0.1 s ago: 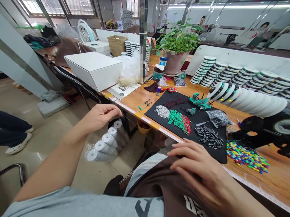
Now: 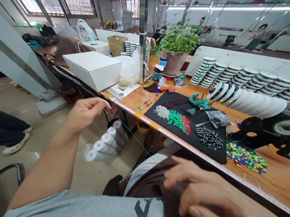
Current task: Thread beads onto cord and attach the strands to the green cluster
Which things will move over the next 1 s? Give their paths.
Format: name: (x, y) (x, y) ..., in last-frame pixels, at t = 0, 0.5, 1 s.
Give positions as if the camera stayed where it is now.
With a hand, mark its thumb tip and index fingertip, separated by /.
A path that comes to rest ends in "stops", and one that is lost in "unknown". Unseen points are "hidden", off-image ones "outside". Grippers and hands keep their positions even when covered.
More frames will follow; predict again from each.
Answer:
left hand: (113, 103)/(112, 108) (109, 122)/(104, 125) (168, 161)/(175, 151)
right hand: (184, 194)/(180, 203) (178, 162)/(181, 178) (178, 169)/(184, 186)

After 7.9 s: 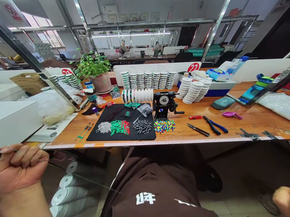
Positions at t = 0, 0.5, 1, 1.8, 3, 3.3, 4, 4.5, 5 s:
thin green cord: hidden hidden hidden (182, 153) (158, 153) (158, 155) (161, 161) (157, 157) (156, 156)

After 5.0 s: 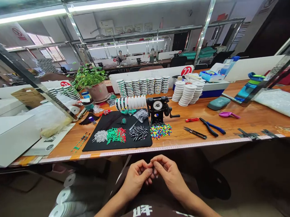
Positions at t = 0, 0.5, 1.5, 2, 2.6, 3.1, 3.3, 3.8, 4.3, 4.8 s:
thin green cord: (152, 165) (152, 168) (148, 172) hidden hidden (154, 161) (156, 162) (159, 160) (157, 169) (156, 167)
short dark brown thread: hidden hidden hidden hidden (119, 126) (154, 160) (158, 158) (152, 160) (155, 167) (155, 166)
left hand: (155, 168)/(151, 173) (157, 171)/(151, 175) (142, 163)/(142, 167) (128, 136)/(126, 140) (118, 129)/(119, 130) (158, 165)/(151, 166) (161, 169)/(154, 169) (156, 165)/(153, 165) (155, 163)/(152, 162) (158, 165)/(154, 163)
right hand: (152, 162)/(150, 164) (151, 164)/(151, 168) (149, 172)/(151, 178) (149, 173)/(152, 180) (154, 166)/(154, 173) (155, 161)/(153, 163) (158, 159)/(157, 160) (162, 157)/(161, 160) (161, 169)/(161, 176) (159, 167)/(159, 174)

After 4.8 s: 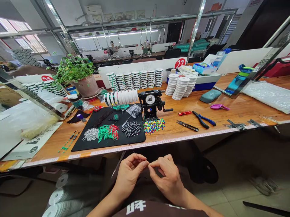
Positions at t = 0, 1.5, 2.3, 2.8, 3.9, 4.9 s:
thin green cord: (149, 164) (149, 163) (144, 162) (145, 160) (149, 170) (150, 172)
short dark brown thread: (147, 163) (137, 158) (129, 153) (139, 159) (133, 169) (131, 177)
left hand: (150, 162)/(146, 160) (149, 162)/(147, 163) (141, 157)/(141, 161) (146, 164)/(146, 167) (150, 172)/(150, 170) (151, 171)/(151, 172)
right hand: (152, 164)/(151, 171) (152, 164)/(153, 171) (148, 160)/(148, 164) (148, 161)/(143, 157) (150, 169)/(149, 175) (150, 171)/(151, 177)

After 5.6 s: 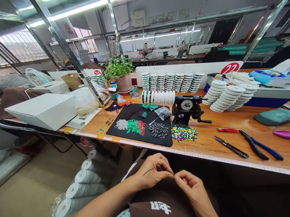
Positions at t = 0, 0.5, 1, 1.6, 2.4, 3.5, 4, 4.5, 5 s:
thin green cord: (174, 175) hidden hidden (174, 156) (187, 151) (175, 160) (177, 159) (172, 155) (173, 159)
small green tube bead: hidden hidden hidden (159, 145) (175, 163) (174, 161) (175, 159) (172, 159) (174, 162)
left hand: (177, 177)/(175, 177) (149, 145)/(147, 147) (138, 126)/(139, 127) (161, 142)/(157, 141) (178, 164)/(170, 163) (182, 168)/(177, 170) (178, 160)/(174, 162) (174, 159)/(171, 162) (176, 166)/(174, 167)
right hand: (174, 175)/(174, 184) (180, 174)/(180, 184) (180, 172)/(181, 182) (183, 162)/(181, 167) (189, 154)/(186, 159) (179, 163)/(174, 163) (182, 162)/(179, 164) (175, 162)/(173, 166) (174, 156)/(174, 165)

